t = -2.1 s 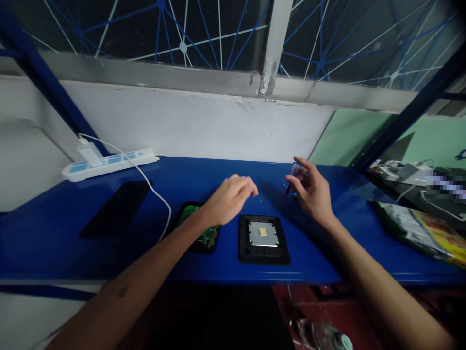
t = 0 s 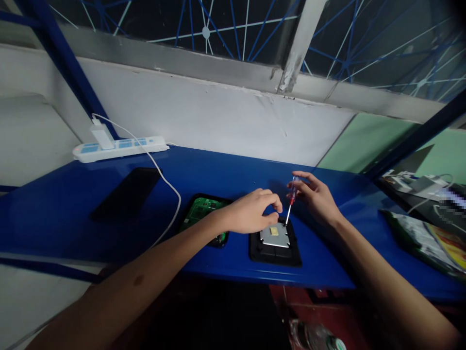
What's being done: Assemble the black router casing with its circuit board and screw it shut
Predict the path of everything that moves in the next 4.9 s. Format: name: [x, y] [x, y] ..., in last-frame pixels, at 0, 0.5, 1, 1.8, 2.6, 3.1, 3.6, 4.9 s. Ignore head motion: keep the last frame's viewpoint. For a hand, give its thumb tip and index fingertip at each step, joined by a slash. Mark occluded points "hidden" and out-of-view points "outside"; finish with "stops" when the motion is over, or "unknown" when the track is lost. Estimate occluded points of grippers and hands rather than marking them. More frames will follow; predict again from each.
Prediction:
left hand: [277, 216]/[281, 217] [276, 218]/[280, 219] [276, 219]/[280, 220] [279, 233]/[278, 223] [271, 271]/[275, 229] [271, 262]/[275, 227] [271, 262]/[277, 226] [275, 269]/[281, 227]
right hand: [293, 181]/[293, 174] [293, 181]/[293, 175] [294, 181]/[295, 173] [299, 192]/[304, 177] [302, 194]/[308, 174] [310, 187]/[306, 169] [314, 187]/[306, 170] [314, 187]/[308, 168]

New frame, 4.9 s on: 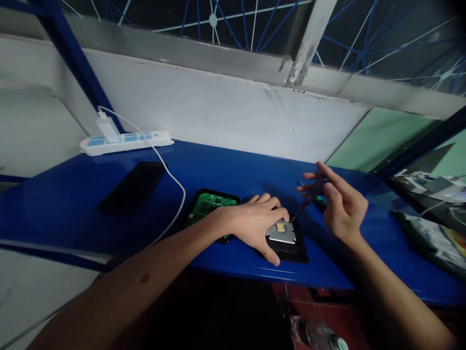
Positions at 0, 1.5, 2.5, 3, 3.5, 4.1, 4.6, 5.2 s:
small screwdriver with clear and red handle: [307, 200] [307, 203] [308, 204] [307, 200] [266, 173] [263, 178] [269, 178] [301, 198]
left hand: [281, 267]/[286, 225] [280, 268]/[287, 223] [279, 268]/[286, 223] [285, 261]/[283, 231] [283, 263]/[281, 236] [275, 259]/[280, 236] [276, 256]/[280, 233] [277, 254]/[281, 236]
right hand: [324, 185]/[319, 164] [310, 192]/[309, 179] [311, 189]/[311, 180] [307, 197]/[315, 168] [266, 168]/[268, 152] [267, 175]/[268, 161] [273, 173]/[274, 159] [317, 185]/[320, 174]

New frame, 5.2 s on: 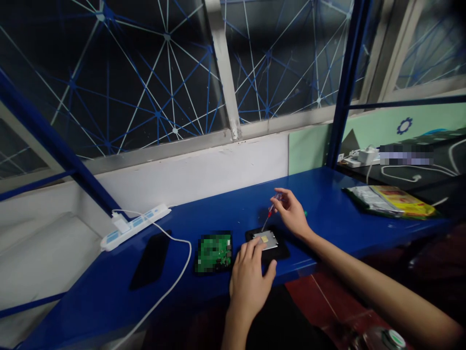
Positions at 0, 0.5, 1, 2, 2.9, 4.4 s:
small screwdriver with clear and red handle: [270, 212] [287, 220] [285, 220] [285, 221] [286, 222] [279, 223]
left hand: [270, 261]/[268, 246] [272, 259]/[267, 246] [272, 259]/[268, 245] [274, 260]/[278, 243] stops
right hand: [273, 199]/[275, 190] [290, 206]/[291, 197] [287, 207]/[288, 198] [288, 207]/[289, 198] [290, 210]/[291, 199] [274, 217]/[273, 204]

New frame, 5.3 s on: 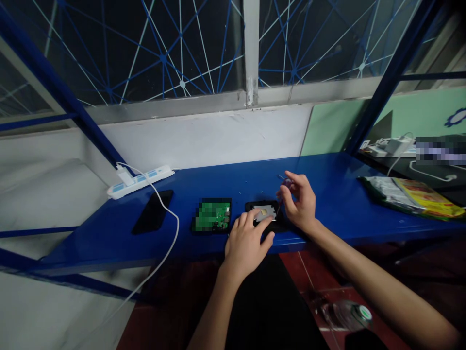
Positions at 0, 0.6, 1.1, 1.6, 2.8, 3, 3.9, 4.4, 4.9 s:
small screwdriver with clear and red handle: [282, 199] [282, 197] [280, 198] [282, 199] [280, 197] [281, 199] [281, 199] [279, 198] [234, 185]
right hand: [283, 188]/[284, 174] [282, 190]/[287, 169] [281, 190]/[280, 173] [287, 189]/[281, 174] [286, 190]/[283, 171] [278, 193]/[282, 175] [283, 190]/[285, 177] [278, 187]/[278, 175] [234, 176]/[236, 167]

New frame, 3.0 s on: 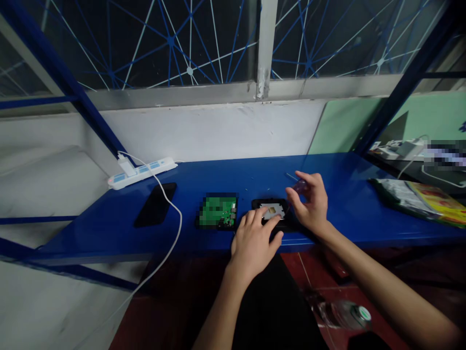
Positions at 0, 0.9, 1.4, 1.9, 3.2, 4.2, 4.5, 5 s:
small screwdriver with clear and red handle: [293, 197] [292, 197] [290, 196] [242, 180] [278, 191] [274, 192] stops
left hand: [280, 232]/[281, 217] [281, 232]/[281, 217] [280, 232]/[281, 217] [280, 232]/[278, 220] [274, 229]/[274, 227] [271, 226]/[272, 225] stops
right hand: [290, 191]/[295, 172] [294, 188]/[298, 174] [289, 185]/[291, 173] [243, 172]/[245, 162] [286, 173]/[287, 167] stops

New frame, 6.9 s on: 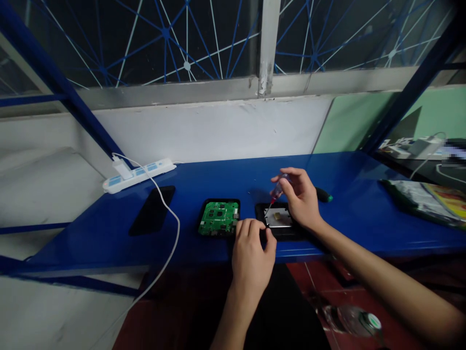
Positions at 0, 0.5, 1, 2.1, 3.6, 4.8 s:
left hand: [264, 230]/[268, 233] [269, 230]/[270, 225] [268, 230]/[269, 224] [270, 231]/[269, 221] [280, 242]/[271, 223] [281, 240]/[275, 222]
right hand: [282, 181]/[282, 173] [291, 176]/[291, 170] [288, 180]/[289, 172] [269, 187]/[265, 171] [278, 185]/[270, 163] [270, 189]/[266, 169]

